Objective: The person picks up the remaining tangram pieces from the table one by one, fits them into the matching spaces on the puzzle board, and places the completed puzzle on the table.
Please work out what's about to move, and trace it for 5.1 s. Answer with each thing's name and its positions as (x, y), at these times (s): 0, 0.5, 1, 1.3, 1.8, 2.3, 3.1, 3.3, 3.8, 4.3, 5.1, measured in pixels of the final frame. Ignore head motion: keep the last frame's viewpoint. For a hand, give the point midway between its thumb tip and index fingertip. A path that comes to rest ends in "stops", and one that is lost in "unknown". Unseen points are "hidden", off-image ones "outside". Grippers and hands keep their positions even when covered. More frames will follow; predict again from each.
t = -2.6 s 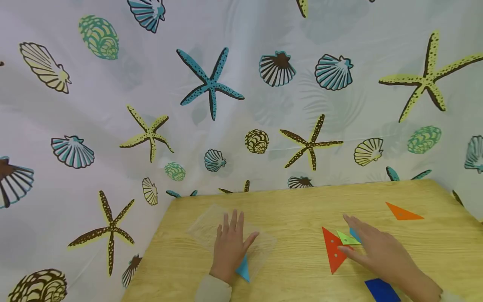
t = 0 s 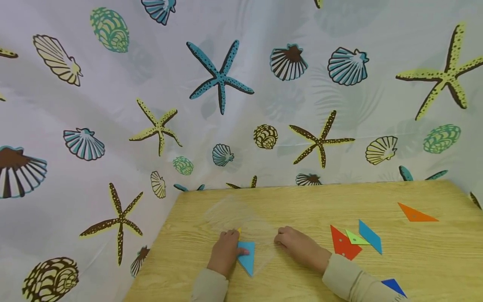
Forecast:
clear plastic tangram case: (243, 232) (249, 231) (261, 228) (266, 227) (286, 226) (301, 228) (310, 230) stops
small lime green triangle: (355, 239) (355, 239) (355, 239) (355, 239) (355, 239) (355, 239) (355, 239) (355, 239) (355, 239) (357, 235) (352, 229)
left hand: (246, 240) (252, 237) (262, 233) (267, 233) (282, 237) (296, 235) (304, 238) stops
right hand: (276, 240) (282, 241) (295, 241) (301, 244) (316, 253) (330, 259) (338, 263) (337, 263) (352, 257) (352, 248) (349, 243)

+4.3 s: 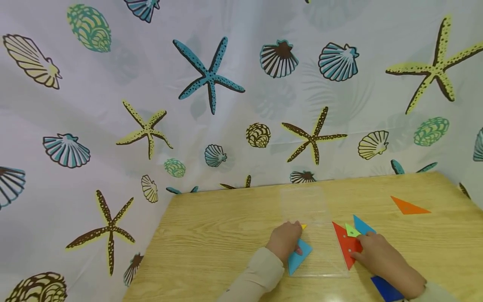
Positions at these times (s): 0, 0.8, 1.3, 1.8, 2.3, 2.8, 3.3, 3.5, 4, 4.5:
large red triangle: (346, 246) (347, 245) (349, 250) (367, 256) (357, 243) (342, 246) (330, 259) (327, 266) stops
right hand: (348, 244) (345, 239) (349, 245) (359, 242) (349, 233) (340, 240) (335, 255) (333, 259) stops

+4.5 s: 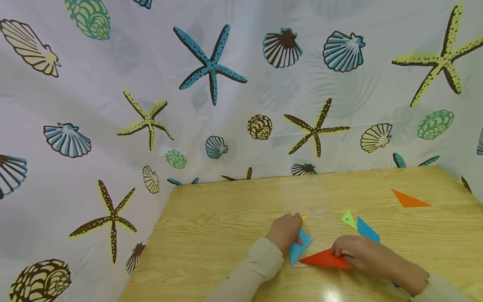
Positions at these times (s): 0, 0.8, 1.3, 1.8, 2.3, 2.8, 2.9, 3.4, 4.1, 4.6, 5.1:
large red triangle: (325, 258) (324, 259) (320, 258) (315, 256) stops
right hand: (333, 253) (326, 255) (324, 258) (320, 254) (318, 253) (317, 254) (317, 254) (316, 255) (317, 254) (334, 239) (361, 223)

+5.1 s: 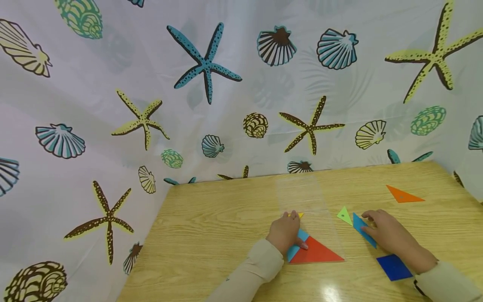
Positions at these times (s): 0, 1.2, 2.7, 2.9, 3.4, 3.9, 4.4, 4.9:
light blue parallelogram: (365, 230) (362, 227) (348, 225) (345, 224) (326, 230) (318, 228) (320, 230) (321, 232)
right hand: (356, 220) (355, 222) (344, 226) (341, 224) (326, 230) (318, 230) (315, 230) (313, 226)

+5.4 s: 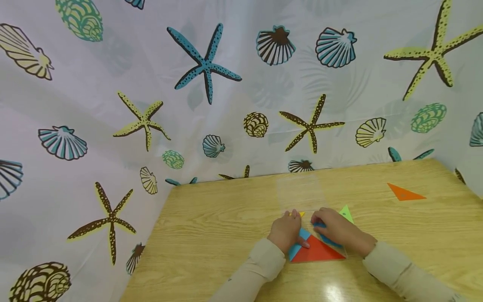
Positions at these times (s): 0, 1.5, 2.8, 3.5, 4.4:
right hand: (311, 223) (317, 221) (345, 217) (378, 247) (382, 252)

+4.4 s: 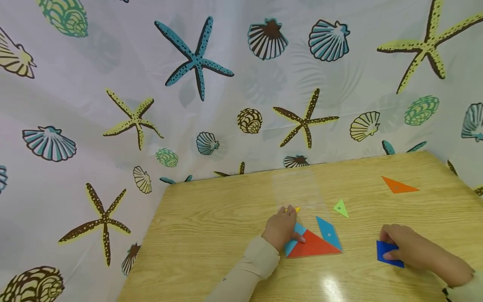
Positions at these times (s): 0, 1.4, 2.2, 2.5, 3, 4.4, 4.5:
dark blue square: (389, 253) (377, 256) (374, 242) (365, 240) (348, 235) (315, 221) (315, 222)
right hand: (376, 245) (367, 248) (365, 242) (361, 238) (345, 231) (316, 213) (315, 213)

